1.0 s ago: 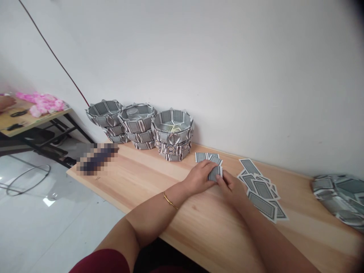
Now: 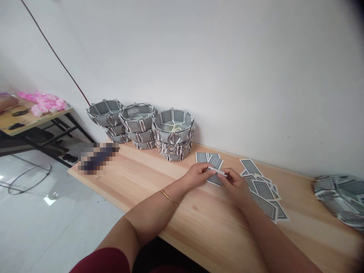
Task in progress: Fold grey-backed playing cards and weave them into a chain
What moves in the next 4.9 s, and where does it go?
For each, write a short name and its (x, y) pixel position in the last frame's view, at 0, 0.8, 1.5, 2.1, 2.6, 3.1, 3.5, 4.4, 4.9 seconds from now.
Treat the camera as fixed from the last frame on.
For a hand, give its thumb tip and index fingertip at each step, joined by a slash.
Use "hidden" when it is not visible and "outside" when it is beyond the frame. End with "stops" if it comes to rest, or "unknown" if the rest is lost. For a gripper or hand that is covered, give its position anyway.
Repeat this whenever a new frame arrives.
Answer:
folded grey-backed playing card: (217, 174) (217, 186) (216, 178) (217, 176) (223, 186) (226, 194) (226, 191) (211, 174) (210, 172)
second folded grey-backed playing card: hidden hidden hidden hidden (211, 170) (211, 170) (211, 169) (227, 168) (226, 171)
left hand: (216, 172)/(214, 175) (222, 181)/(214, 187) (218, 172)/(214, 177) (219, 174)/(216, 177) (225, 194)/(215, 196) (223, 200)/(217, 201) (222, 198)/(221, 194) (209, 179)/(206, 177) (207, 177)/(202, 176)
right hand: (220, 174)/(219, 173) (220, 175)/(220, 180) (221, 174)/(223, 182) (222, 174)/(227, 184) (228, 173)/(227, 182) (227, 170)/(224, 170) (220, 174)/(216, 167) (233, 177)/(226, 172) (233, 178)/(228, 177)

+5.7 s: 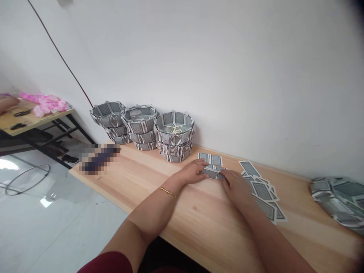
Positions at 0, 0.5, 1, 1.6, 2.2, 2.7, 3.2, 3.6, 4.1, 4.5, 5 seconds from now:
folded grey-backed playing card: (212, 173) (211, 170) (213, 170) (214, 173) (216, 173) (217, 181) (216, 180) (218, 176) (216, 173) stops
left hand: (208, 177)/(208, 175) (208, 173)/(209, 169) (209, 173)/(205, 173) (213, 176)/(211, 178) (217, 175)/(213, 177) (219, 180)/(207, 183) (218, 176)/(210, 181) (218, 176)/(210, 180) (215, 174)/(213, 178) (214, 173)/(214, 173) (213, 174)/(211, 174)
right hand: (224, 178)/(219, 173) (221, 177)/(216, 171) (219, 176)/(216, 170) (219, 176)/(216, 170) (221, 174)/(220, 179) (222, 174)/(222, 180) (232, 168)/(229, 174) (226, 172)/(223, 174) (222, 175)/(220, 175) stops

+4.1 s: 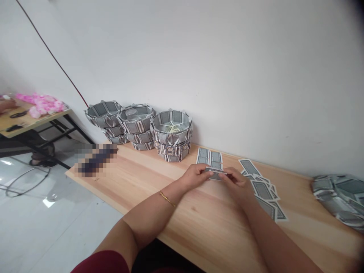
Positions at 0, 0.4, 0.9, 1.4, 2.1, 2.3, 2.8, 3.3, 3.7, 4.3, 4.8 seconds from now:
folded grey-backed playing card: (215, 173) (215, 171) (215, 171) (213, 174) (214, 174) (214, 175) (214, 174) (213, 178) (214, 182) (212, 182) (212, 178)
second folded grey-backed playing card: (216, 173) (216, 171) (216, 171) (213, 174) (215, 174) (214, 175) (214, 174) (214, 178) (215, 180) (212, 182) (212, 178)
left hand: (214, 174)/(212, 177) (213, 173)/(213, 172) (212, 174)/(210, 174) (212, 175)/(212, 174) (214, 173)/(211, 175) (214, 175)/(213, 175) (214, 175)/(217, 175) (213, 169)/(217, 178) (214, 178)/(215, 179) (212, 171)/(221, 178) (210, 166)/(221, 174)
right hand: (221, 175)/(219, 174) (219, 175)/(218, 173) (218, 176)/(218, 174) (217, 176)/(216, 175) (219, 175)/(217, 171) (218, 175)/(218, 171) (217, 176)/(219, 175) (220, 177)/(221, 177) (218, 180)/(219, 176) (214, 183)/(213, 172) (211, 186)/(212, 170)

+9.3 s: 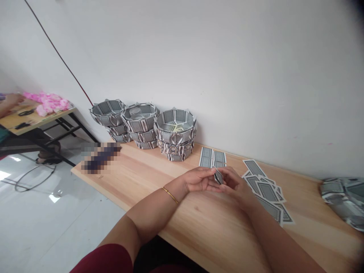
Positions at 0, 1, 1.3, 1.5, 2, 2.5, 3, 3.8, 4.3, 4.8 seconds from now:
folded grey-backed playing card: (218, 177) (219, 177) (219, 177) (219, 177) (218, 175) (217, 175) (218, 175) (222, 169) (226, 165) (220, 166)
second folded grey-backed playing card: (218, 177) (219, 177) (219, 177) (219, 177) (218, 175) (217, 175) (218, 175) (222, 169) (226, 165) (220, 166)
left hand: (215, 169)/(222, 176) (215, 170)/(222, 176) (215, 172)/(223, 177) (216, 172)/(223, 177) (215, 171)/(223, 176) (215, 174)/(224, 173) (215, 175)/(223, 174) (223, 202)/(229, 206) (223, 190)/(226, 191) (224, 185)/(217, 187)
right hand: (220, 185)/(217, 170) (220, 184)/(217, 169) (220, 185)/(217, 170) (221, 184)/(217, 170) (217, 184)/(217, 168) (218, 185)/(218, 167) (219, 185)/(218, 168) (222, 175)/(228, 160) (223, 173)/(230, 159) (227, 171)/(227, 166)

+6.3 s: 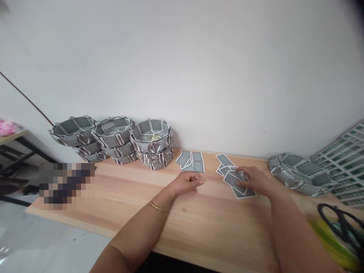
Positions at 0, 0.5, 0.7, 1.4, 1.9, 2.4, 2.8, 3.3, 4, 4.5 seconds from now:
flat grey-backed playing card: hidden (236, 179) (236, 176) (236, 179) (236, 176) (211, 164) (204, 168) (211, 160) (212, 169) (219, 158)
flat grey-backed playing card: hidden hidden hidden hidden (241, 184) (207, 173) (204, 179) (200, 170) stops
left hand: (205, 182)/(198, 186) (205, 182)/(199, 185) (204, 182)/(198, 185) (206, 182)/(199, 186) (205, 183)/(200, 185) (205, 178)/(203, 181) (203, 176)/(199, 179) (199, 171)/(195, 175) stops

